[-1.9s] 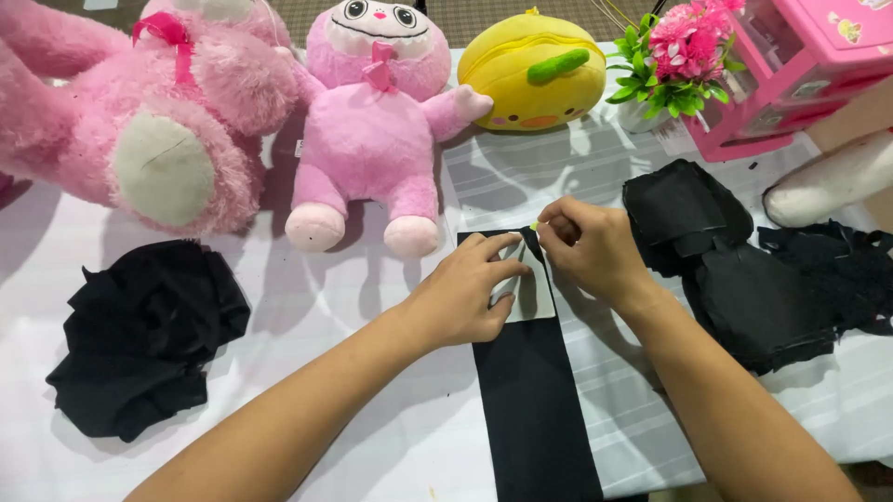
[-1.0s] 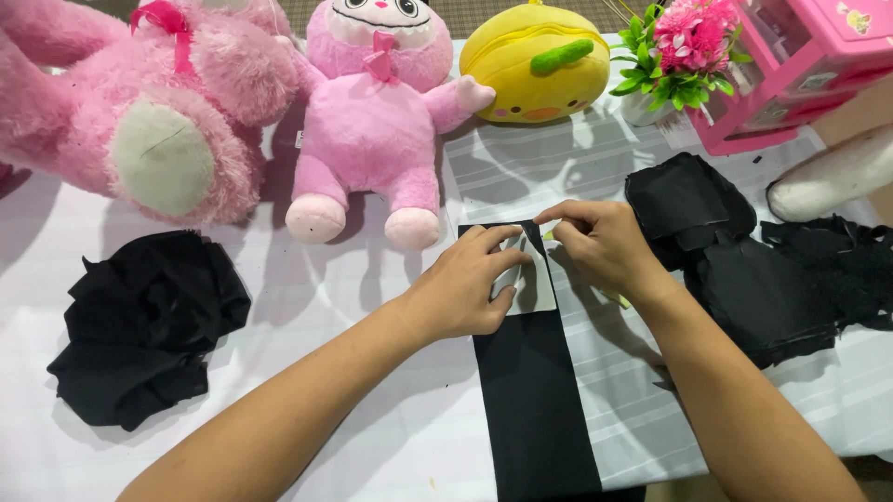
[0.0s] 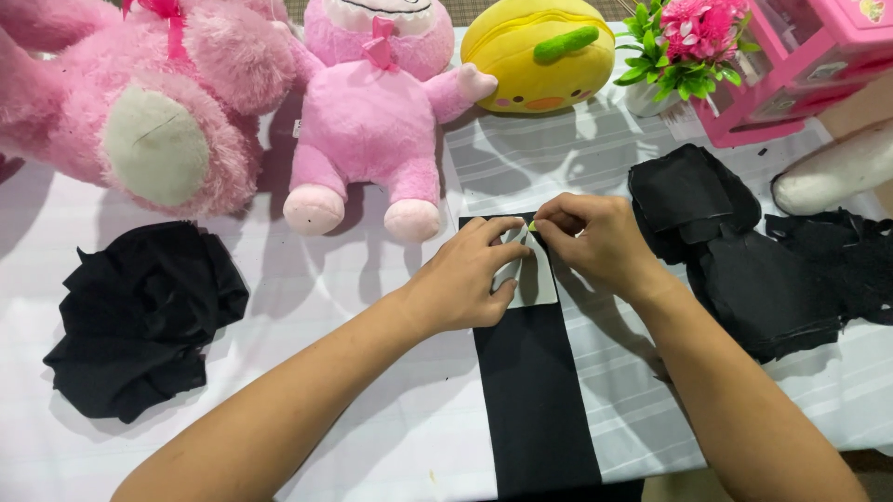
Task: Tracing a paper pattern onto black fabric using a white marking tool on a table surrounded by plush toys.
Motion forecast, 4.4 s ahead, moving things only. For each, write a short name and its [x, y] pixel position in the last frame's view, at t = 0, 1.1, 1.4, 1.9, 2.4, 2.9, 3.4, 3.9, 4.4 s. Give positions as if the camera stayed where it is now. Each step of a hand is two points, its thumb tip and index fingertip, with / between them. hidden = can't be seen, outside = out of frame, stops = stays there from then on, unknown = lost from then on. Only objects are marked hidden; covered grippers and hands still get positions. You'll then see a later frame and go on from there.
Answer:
small yellow-green tailor's chalk: [532, 226] [546, 242] [550, 247] [532, 219] [537, 211] [527, 215] [521, 209] [515, 213] [515, 213]
right hand: [539, 224]/[539, 221] [555, 239]/[549, 235] [561, 245]/[551, 239] [541, 221]/[541, 214] [546, 212]/[545, 207] [540, 220]/[539, 210] [534, 209]/[531, 202] [523, 209]/[521, 207] [524, 209]/[520, 207]

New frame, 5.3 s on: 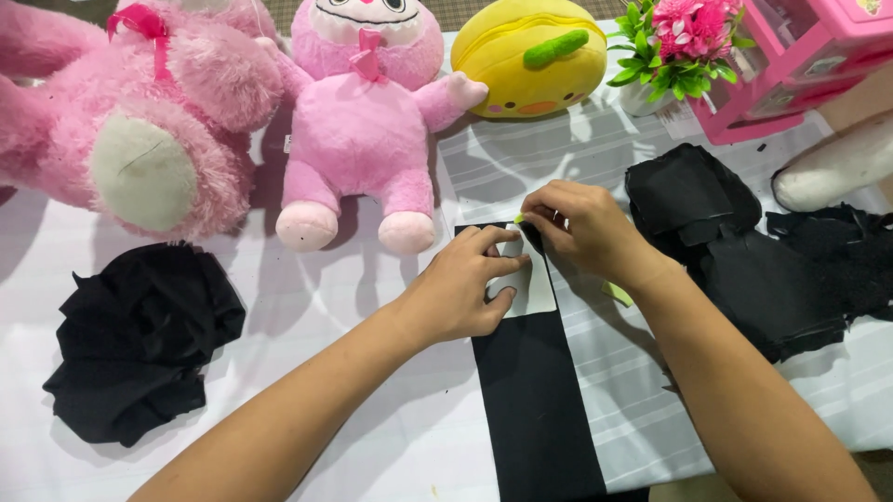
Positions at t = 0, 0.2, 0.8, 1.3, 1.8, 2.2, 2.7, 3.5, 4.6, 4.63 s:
small yellow-green tailor's chalk: [519, 219] [519, 219] [518, 218] [522, 219] [525, 211] [519, 238] [517, 237] [519, 238] [501, 220] [499, 223]
left hand: [511, 290]/[525, 262] [510, 290]/[524, 262] [509, 291]/[523, 263] [510, 290]/[526, 260] [509, 292]/[526, 261] [506, 293]/[518, 267] [507, 294]/[511, 264] [509, 297]/[513, 280] [493, 292]/[492, 263] [491, 289]/[493, 262]
right hand: [529, 214]/[525, 211] [529, 214]/[524, 213] [528, 214]/[524, 212] [535, 216]/[531, 212] [532, 208]/[526, 209] [528, 230]/[531, 228] [525, 227]/[533, 230] [528, 233]/[528, 230] [510, 222]/[508, 214] [509, 222]/[506, 214]

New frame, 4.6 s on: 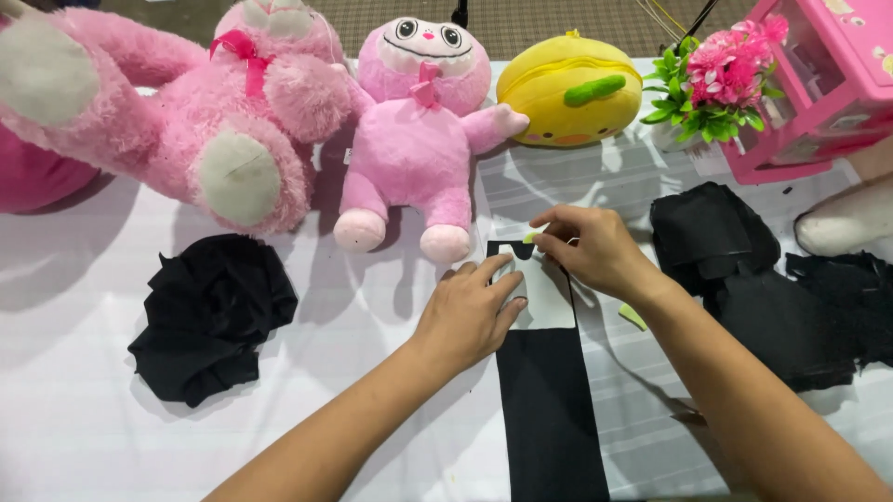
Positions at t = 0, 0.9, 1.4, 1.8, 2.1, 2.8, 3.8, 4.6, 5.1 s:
small yellow-green tailor's chalk: [529, 238] [514, 237] [508, 237] [506, 238] [508, 236] [507, 237] [520, 233] [515, 237] [512, 241]
right hand: [539, 239]/[536, 231] [521, 235]/[520, 231] [513, 230]/[520, 233] [512, 232]/[513, 233] [514, 233]/[516, 234] [514, 232]/[517, 233] [527, 234]/[523, 226] [523, 240]/[519, 235] [518, 243]/[519, 240]

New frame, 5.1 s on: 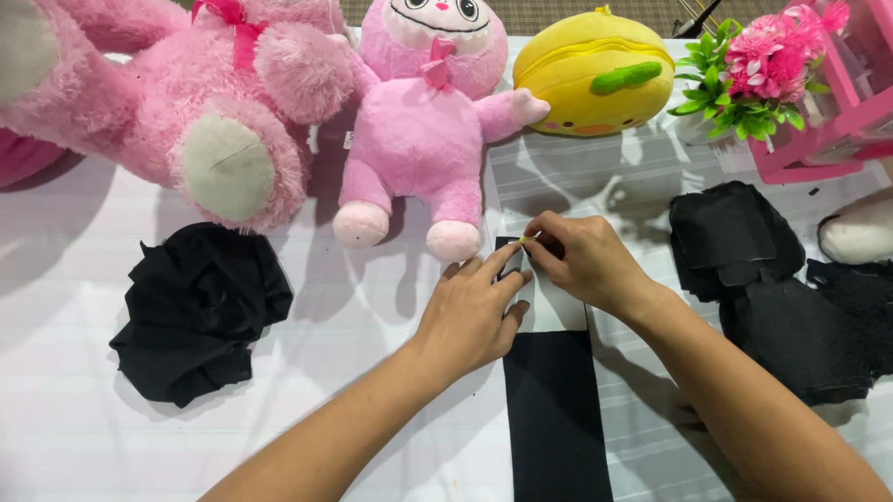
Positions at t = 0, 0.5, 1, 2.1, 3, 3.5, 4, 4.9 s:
small yellow-green tailor's chalk: [522, 241] [530, 253] [531, 255] [542, 240] [544, 239] [550, 235] [566, 264] [571, 282]
white paper pattern: [544, 293] [544, 293] [544, 293] [544, 293] [544, 293] [544, 293] [544, 293] [550, 312]
left hand: [522, 303]/[530, 275] [520, 305]/[529, 277] [521, 305]/[532, 276] [518, 305]/[529, 276] [519, 307]/[530, 276] [517, 306]/[528, 275] [518, 304]/[531, 275] [523, 343]/[539, 314]
right hand: [529, 244]/[530, 241] [532, 253]/[536, 251] [534, 254]/[532, 249] [546, 230]/[549, 235] [546, 230]/[546, 233] [549, 226]/[558, 233] [577, 256]/[564, 257] [582, 278]/[574, 273]

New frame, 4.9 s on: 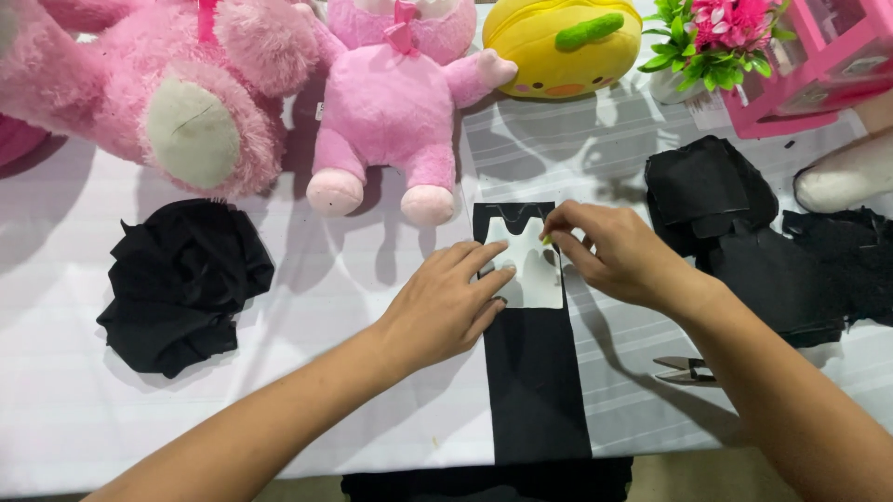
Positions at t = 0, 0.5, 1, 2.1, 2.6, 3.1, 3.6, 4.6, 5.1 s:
small yellow-green tailor's chalk: [546, 240] [559, 206] [545, 227] [555, 222] [554, 229] [559, 221] [545, 230] stops
left hand: [500, 300]/[514, 271] [500, 279]/[507, 262] [498, 271]/[502, 253] [502, 293]/[511, 236] [503, 292]/[506, 240] [502, 290]/[505, 236] [498, 285]/[506, 238] [499, 280]/[491, 233] [500, 280]/[495, 237]
right hand: [556, 235]/[548, 231] [573, 200]/[556, 197] [536, 252]/[533, 220] [547, 231]/[543, 213] [542, 241]/[541, 227] [555, 232]/[551, 212] [539, 265]/[537, 223] [537, 269]/[534, 221] [536, 268]/[535, 215]

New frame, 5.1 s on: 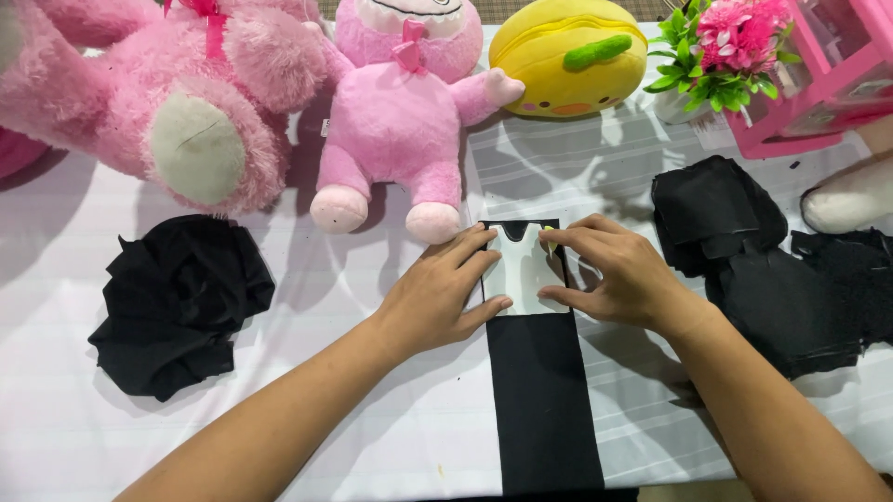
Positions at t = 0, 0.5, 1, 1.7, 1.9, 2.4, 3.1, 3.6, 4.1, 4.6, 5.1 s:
right hand: [542, 287]/[542, 233] [544, 287]/[544, 232] [545, 286]/[543, 231] [545, 286]/[545, 232] [545, 287]/[543, 231] [542, 284]/[542, 229] [544, 268]/[544, 232] [542, 286]/[537, 242] [541, 286]/[537, 240] [535, 290]/[529, 244] [535, 291]/[529, 242]

